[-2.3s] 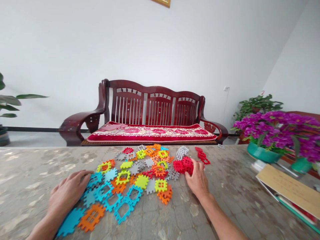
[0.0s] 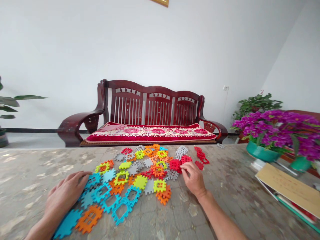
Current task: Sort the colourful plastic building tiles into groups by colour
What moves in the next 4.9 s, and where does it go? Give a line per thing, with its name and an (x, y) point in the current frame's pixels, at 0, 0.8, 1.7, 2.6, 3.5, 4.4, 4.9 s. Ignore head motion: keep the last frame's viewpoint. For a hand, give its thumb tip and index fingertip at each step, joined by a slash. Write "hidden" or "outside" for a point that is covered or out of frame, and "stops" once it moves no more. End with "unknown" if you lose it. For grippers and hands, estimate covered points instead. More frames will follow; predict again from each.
right hand: (184, 169)/(180, 167) (183, 172)/(178, 168) (183, 172)/(177, 171) (189, 170)/(185, 169) (192, 171)/(187, 170) (189, 176)/(183, 176) (182, 178)/(175, 178)

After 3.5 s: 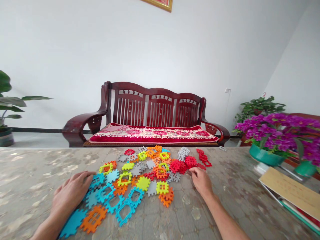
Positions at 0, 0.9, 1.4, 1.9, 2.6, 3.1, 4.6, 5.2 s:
red plastic tile: (201, 167) (201, 167) (201, 167) (201, 167) (200, 167) (200, 172) (195, 186) (195, 186)
red lattice tile: (190, 162) (190, 162) (190, 162) (190, 162) (190, 162) (190, 162) (179, 161) (174, 164)
right hand: (194, 173)/(189, 172) (192, 178)/(185, 178) (185, 180)/(178, 180) (182, 178)/(174, 175) (200, 171)/(201, 164) (199, 173)/(201, 172) (185, 165)/(176, 153) (185, 168)/(174, 165)

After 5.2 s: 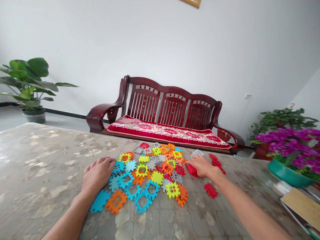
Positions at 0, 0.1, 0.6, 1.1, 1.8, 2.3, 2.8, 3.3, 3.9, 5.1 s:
red lattice tile: (190, 165) (189, 165) (185, 167) (186, 165) (178, 165) (189, 156) (191, 165) (190, 170) (187, 176) (187, 183)
right hand: (198, 171)/(187, 166) (198, 171)/(187, 166) (191, 172)/(184, 164) (190, 172)/(182, 161) (182, 170)/(176, 165) (192, 157)/(189, 150) (197, 162)/(187, 158) (192, 162)/(184, 155) (189, 169)/(187, 163) (196, 193)/(179, 176)

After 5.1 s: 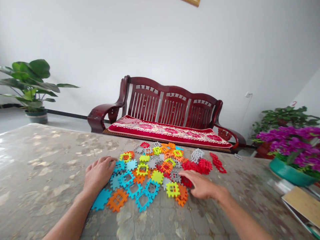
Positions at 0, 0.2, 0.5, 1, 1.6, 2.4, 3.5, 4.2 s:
red lattice tile: (187, 181) (187, 181) (188, 181) (189, 179) (190, 161) (190, 164) (198, 164) (191, 169)
right hand: (197, 192)/(179, 174) (198, 193)/(179, 173) (198, 190)/(181, 174) (190, 184)/(187, 177) (190, 164)/(190, 157) (189, 166)/(189, 159) (196, 166)/(199, 160) (191, 173)/(190, 164)

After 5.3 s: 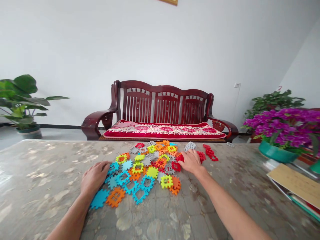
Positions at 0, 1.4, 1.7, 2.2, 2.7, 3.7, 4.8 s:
red plastic tile: (199, 176) (199, 176) (199, 176) (203, 172) (201, 171) (197, 166) hidden
red lattice tile: (180, 158) (180, 163) (193, 167) stops
right hand: (180, 161)/(182, 157) (186, 164)/(177, 158) (204, 169)/(201, 163) (200, 173)/(201, 169) (199, 173)/(202, 165) (197, 171)/(199, 163) (191, 162)/(186, 157)

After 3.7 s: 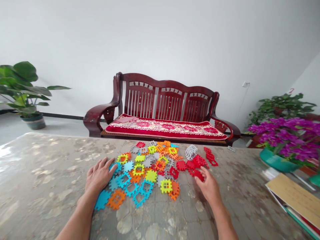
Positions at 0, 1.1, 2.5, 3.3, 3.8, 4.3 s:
right hand: (197, 176)/(199, 167) (191, 166)/(187, 160) (194, 168)/(187, 158) (192, 165)/(185, 150) (196, 165)/(191, 155) (207, 163)/(208, 158)

